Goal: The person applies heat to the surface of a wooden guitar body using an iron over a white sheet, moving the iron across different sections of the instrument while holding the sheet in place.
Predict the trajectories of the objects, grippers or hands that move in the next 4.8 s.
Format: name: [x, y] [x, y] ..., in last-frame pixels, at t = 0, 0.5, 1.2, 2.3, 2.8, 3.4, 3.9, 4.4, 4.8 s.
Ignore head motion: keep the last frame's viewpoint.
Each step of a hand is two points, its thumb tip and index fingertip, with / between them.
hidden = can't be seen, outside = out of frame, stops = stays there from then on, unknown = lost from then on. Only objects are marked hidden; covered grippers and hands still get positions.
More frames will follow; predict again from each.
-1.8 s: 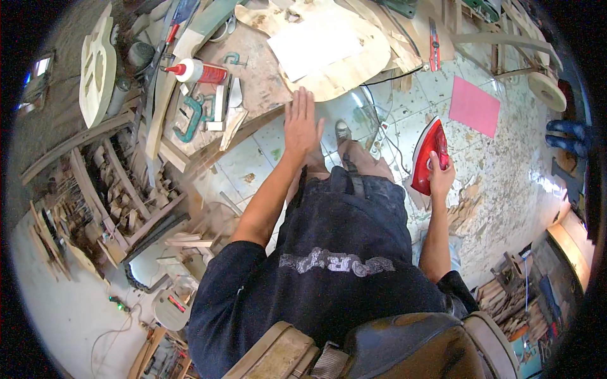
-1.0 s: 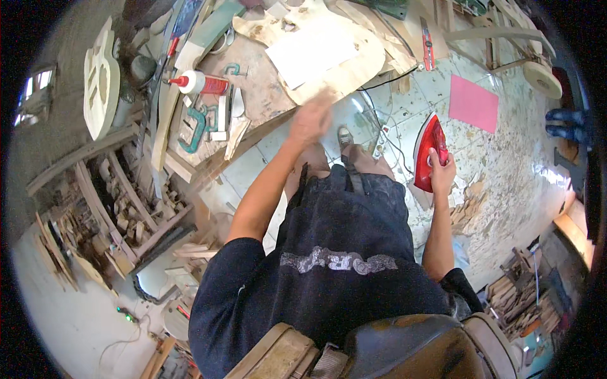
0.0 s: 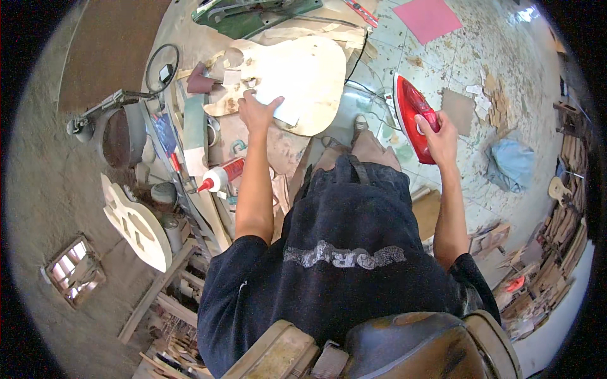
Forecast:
red clothes iron: [415, 118] [402, 109] [347, 109] [347, 110] [356, 94] [343, 96] [340, 90] [350, 75] [350, 78]
white paper sheet: [287, 92] [317, 86] [325, 89] stops
left hand: [279, 98]/[251, 93] [298, 103]/[291, 105] [255, 79]/[246, 80] [248, 77]/[232, 78] [250, 75]/[233, 76] stops
right hand: [418, 116]/[430, 125] [401, 106]/[412, 108] [347, 97]/[367, 100] [348, 96]/[369, 99] [355, 87]/[376, 90] [343, 83]/[365, 85] [338, 80]/[360, 81] [345, 64]/[367, 65] [346, 67]/[368, 68]

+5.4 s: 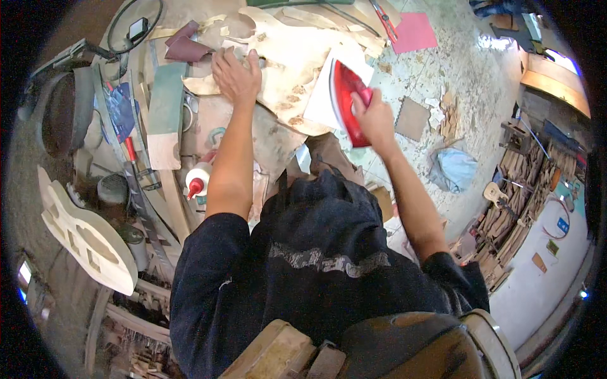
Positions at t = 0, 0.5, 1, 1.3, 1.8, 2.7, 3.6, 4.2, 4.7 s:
red clothes iron: [351, 102] [363, 96] [369, 91] [364, 93] [368, 91] [398, 104] [369, 79] [370, 69] [372, 73]
white paper sheet: [335, 91] [335, 91] [335, 91] [335, 91] [335, 91] [337, 94] [340, 72] stops
left hand: [255, 52]/[231, 49] [255, 55]/[231, 50] [256, 54]/[232, 49] [255, 54]/[231, 49] [255, 54]/[232, 50] [321, 85]/[301, 86] [276, 80]/[262, 76] [271, 85]/[256, 82] [273, 84]/[254, 81]
right hand: [354, 95]/[372, 98] [364, 89]/[381, 91] [369, 83]/[384, 90] [364, 85]/[380, 91] [369, 81]/[383, 87] [403, 99]/[408, 108] [366, 64]/[379, 67] [369, 58]/[382, 62] [370, 58]/[383, 60]

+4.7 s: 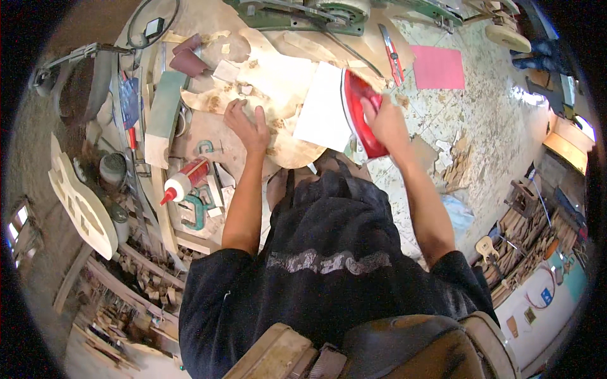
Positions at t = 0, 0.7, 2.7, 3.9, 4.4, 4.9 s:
red clothes iron: [363, 113] [395, 104] [425, 167] [424, 165] [421, 180] [433, 161]
left hand: [260, 108]/[244, 102] [273, 106]/[259, 104] [347, 88]/[337, 67] [303, 163]/[283, 144] [330, 160]/[318, 137] [348, 138]/[337, 111]
right hand: [363, 98]/[380, 101] [396, 94]/[406, 101] [435, 161]/[430, 168] [432, 160]/[432, 167] [430, 178]/[430, 185] [441, 159]/[441, 164]

